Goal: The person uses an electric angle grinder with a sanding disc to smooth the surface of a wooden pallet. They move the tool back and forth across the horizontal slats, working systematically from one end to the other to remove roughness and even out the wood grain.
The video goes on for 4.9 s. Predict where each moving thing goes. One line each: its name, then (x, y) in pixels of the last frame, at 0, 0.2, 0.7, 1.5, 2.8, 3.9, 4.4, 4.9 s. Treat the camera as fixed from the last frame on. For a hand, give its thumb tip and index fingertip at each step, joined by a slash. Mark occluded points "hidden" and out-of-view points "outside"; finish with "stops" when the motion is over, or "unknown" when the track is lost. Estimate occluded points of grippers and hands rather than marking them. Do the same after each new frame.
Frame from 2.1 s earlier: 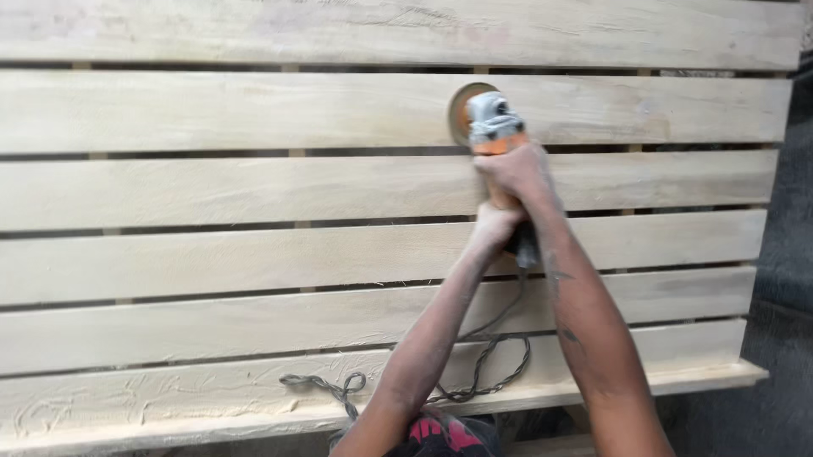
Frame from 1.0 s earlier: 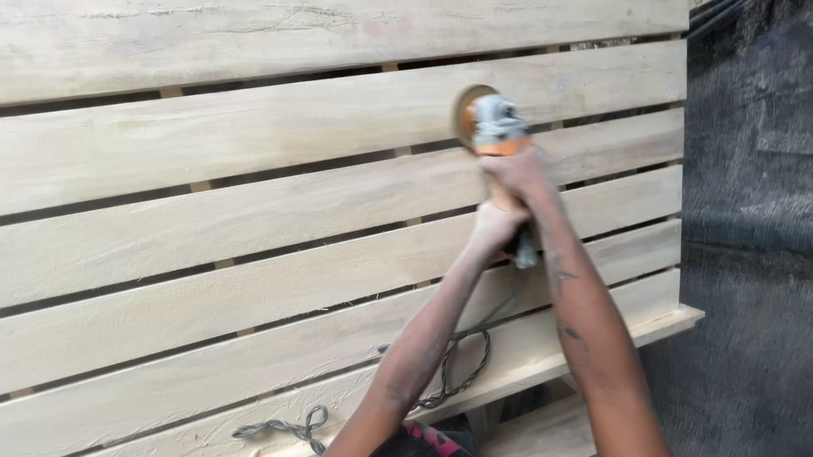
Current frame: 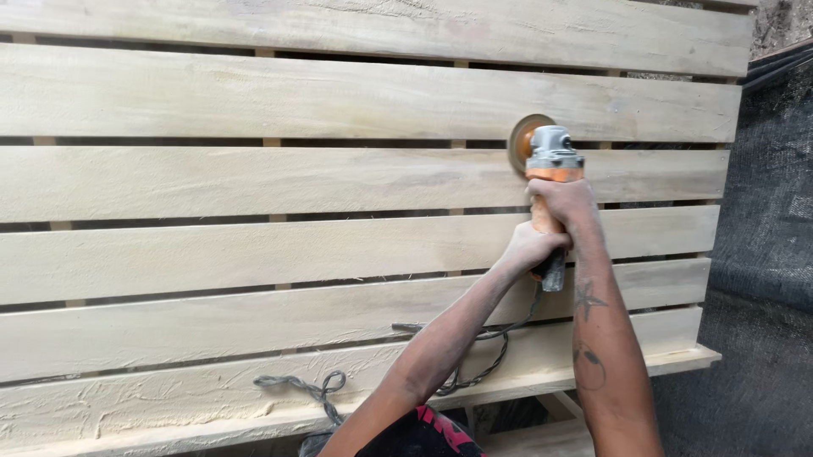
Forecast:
orange and grey corded angle grinder: (553, 182) (522, 174) (348, 164) (524, 153) (549, 120) (462, 89) (591, 120) (563, 102)
left hand: (568, 243)/(562, 238) (537, 234)/(533, 228) (422, 218)/(423, 208) (536, 210)/(528, 208) (567, 184)/(557, 178) (493, 153)/(488, 150) (602, 184)/(590, 181) (584, 174)/(574, 168)
right hand: (532, 188)/(543, 184) (504, 182)/(520, 175) (337, 187)/(356, 179) (506, 160)/(525, 153) (525, 131)/(545, 122) (439, 110)/(462, 89) (567, 133)/(579, 122) (537, 120)/(554, 103)

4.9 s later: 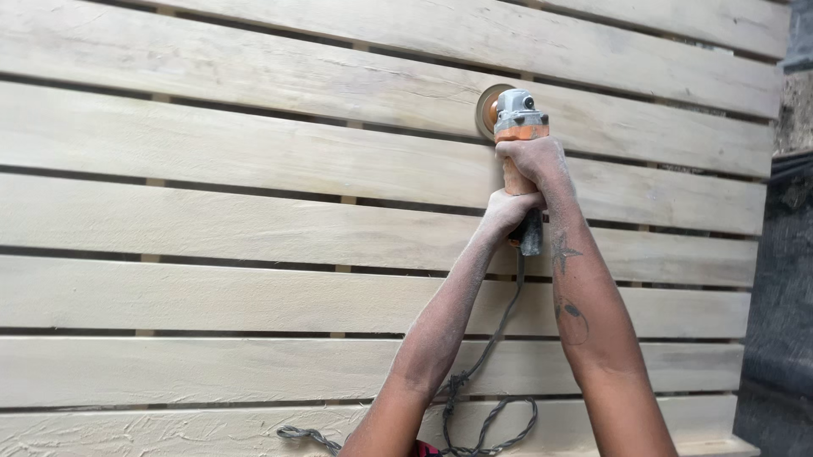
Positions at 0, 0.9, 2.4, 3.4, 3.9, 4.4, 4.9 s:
orange and grey corded angle grinder: (521, 142) (475, 133) (494, 141) (525, 173) (486, 181) (538, 195) (475, 181)
left hand: (545, 200)/(539, 200) (509, 187)/(506, 188) (523, 189)/(523, 192) (546, 222)/(541, 225) (516, 219)/(515, 222) (567, 236)/(561, 234) (513, 220)/(512, 220)
right hand: (500, 156)/(518, 148) (459, 155)/(478, 143) (481, 159)/(498, 149) (503, 182)/(521, 181) (468, 187)/(484, 182) (517, 199)/(541, 186) (462, 192)/(477, 186)

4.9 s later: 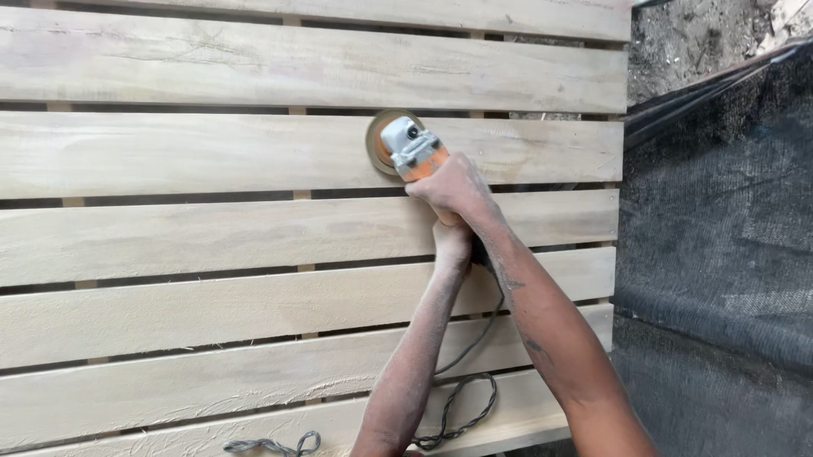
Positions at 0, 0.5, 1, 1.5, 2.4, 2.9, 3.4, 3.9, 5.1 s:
orange and grey corded angle grinder: (428, 171) (465, 177) (547, 185) (453, 155) (503, 165) (413, 151) (522, 203) (538, 216) (436, 163)
left hand: (474, 211)/(473, 208) (496, 221)/(495, 217) (559, 245)/(551, 243) (483, 205)/(485, 205) (525, 221)/(522, 216) (457, 196)/(457, 188) (544, 256)/(532, 252) (564, 272)/(553, 265) (483, 219)/(483, 218)
right hand: (414, 191)/(431, 179) (443, 187)/(465, 173) (523, 190)/(529, 182) (442, 169)/(459, 160) (483, 175)/(507, 164) (406, 178)/(422, 164) (499, 202)/(508, 178) (515, 223)/(521, 200) (415, 179)/(434, 162)

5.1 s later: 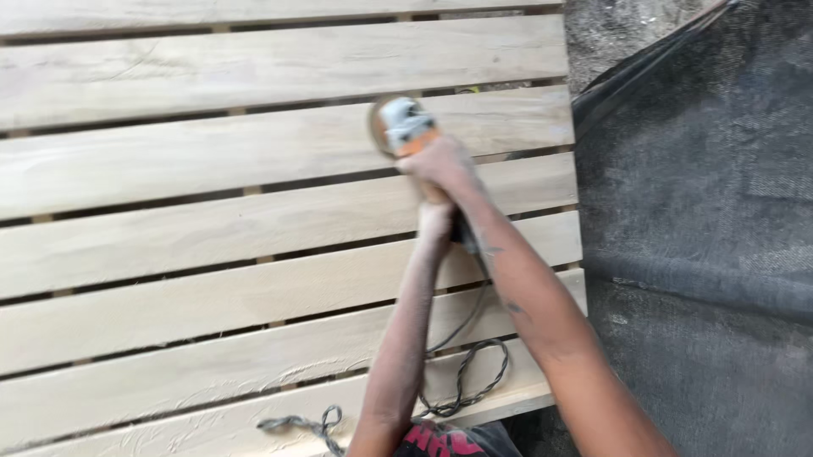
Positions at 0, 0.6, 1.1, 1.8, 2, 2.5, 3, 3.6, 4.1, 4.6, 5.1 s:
orange and grey corded angle grinder: (420, 150) (474, 151) (519, 132) (444, 95) (498, 95) (567, 130) (495, 135) (492, 112) (509, 111) (370, 124) (429, 138)
left hand: (471, 195)/(471, 195) (504, 196)/(498, 197) (540, 186)/(532, 185) (484, 138)/(485, 138) (540, 138)/(531, 140) (596, 179)/(567, 145) (526, 182)/(521, 180) (522, 157)/(514, 157) (530, 165)/(522, 167) (411, 167)/(414, 168) (467, 181)/(465, 183)
right hand: (403, 166)/(419, 150) (456, 163)/(473, 154) (502, 143)/(520, 139) (432, 115)/(449, 104) (483, 115)/(504, 102) (527, 130)/(542, 110) (469, 151)/(486, 134) (470, 125)/(481, 113) (489, 124)/(507, 115) (354, 143)/(373, 131) (410, 154)/(428, 144)

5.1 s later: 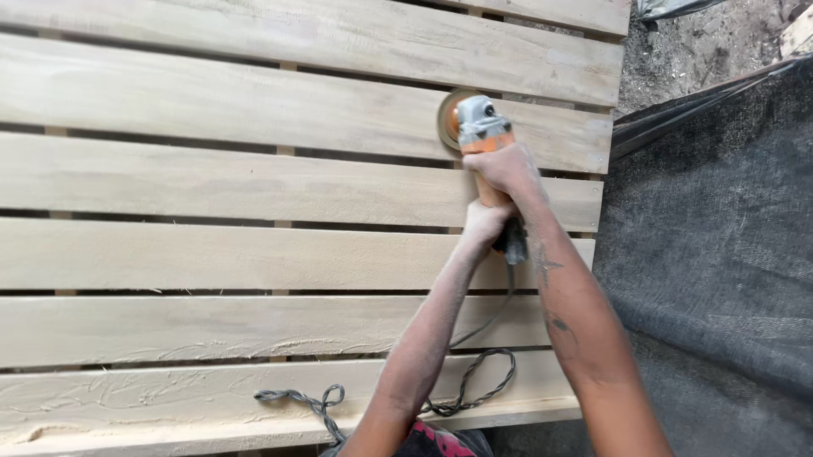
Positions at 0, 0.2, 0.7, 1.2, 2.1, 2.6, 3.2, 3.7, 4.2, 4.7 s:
orange and grey corded angle grinder: (489, 152) (464, 145) (476, 144) (539, 157) (450, 147) (451, 139) (471, 139) (487, 146) (488, 145) (388, 133)
left hand: (520, 203)/(514, 203) (497, 196)/(495, 195) (511, 201)/(509, 204) (552, 217)/(547, 216) (476, 193)/(474, 191) (477, 186)/(476, 185) (489, 188)/(487, 189) (502, 198)/(499, 197) (502, 196)/(499, 195) (416, 188)/(417, 183)
right hand: (468, 164)/(484, 157) (447, 160)/(463, 153) (460, 161)/(482, 154) (518, 166)/(527, 164) (435, 153)/(458, 153) (437, 148)/(462, 150) (452, 144)/(482, 144) (465, 150)/(494, 156) (467, 151)/(490, 158) (382, 146)/(398, 145)

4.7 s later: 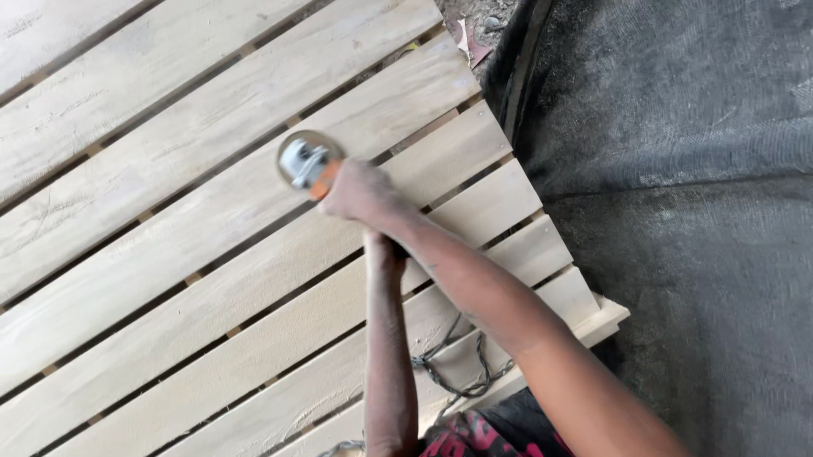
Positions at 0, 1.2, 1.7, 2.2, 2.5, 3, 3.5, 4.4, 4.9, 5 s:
orange and grey corded angle grinder: (329, 182) (416, 148) (413, 128) (417, 121) (422, 125) (464, 116) (448, 108) (332, 167) (399, 121) (381, 131)
left hand: (393, 211)/(393, 199) (451, 190)/(450, 183) (445, 178)/(450, 172) (454, 171)/(457, 169) (455, 174)/(459, 169) (491, 167)/(493, 166) (486, 155)/(488, 157) (390, 194)/(395, 186) (444, 172)/(445, 170) (426, 174)/(427, 167)
right hand: (329, 208)/(345, 189) (406, 163)/(429, 152) (405, 149)/(429, 135) (414, 143)/(438, 126) (412, 145)/(438, 129) (449, 131)/(481, 114) (435, 127)/(465, 105) (325, 196)/(345, 172) (383, 140)/(416, 123) (364, 151)/(395, 125)

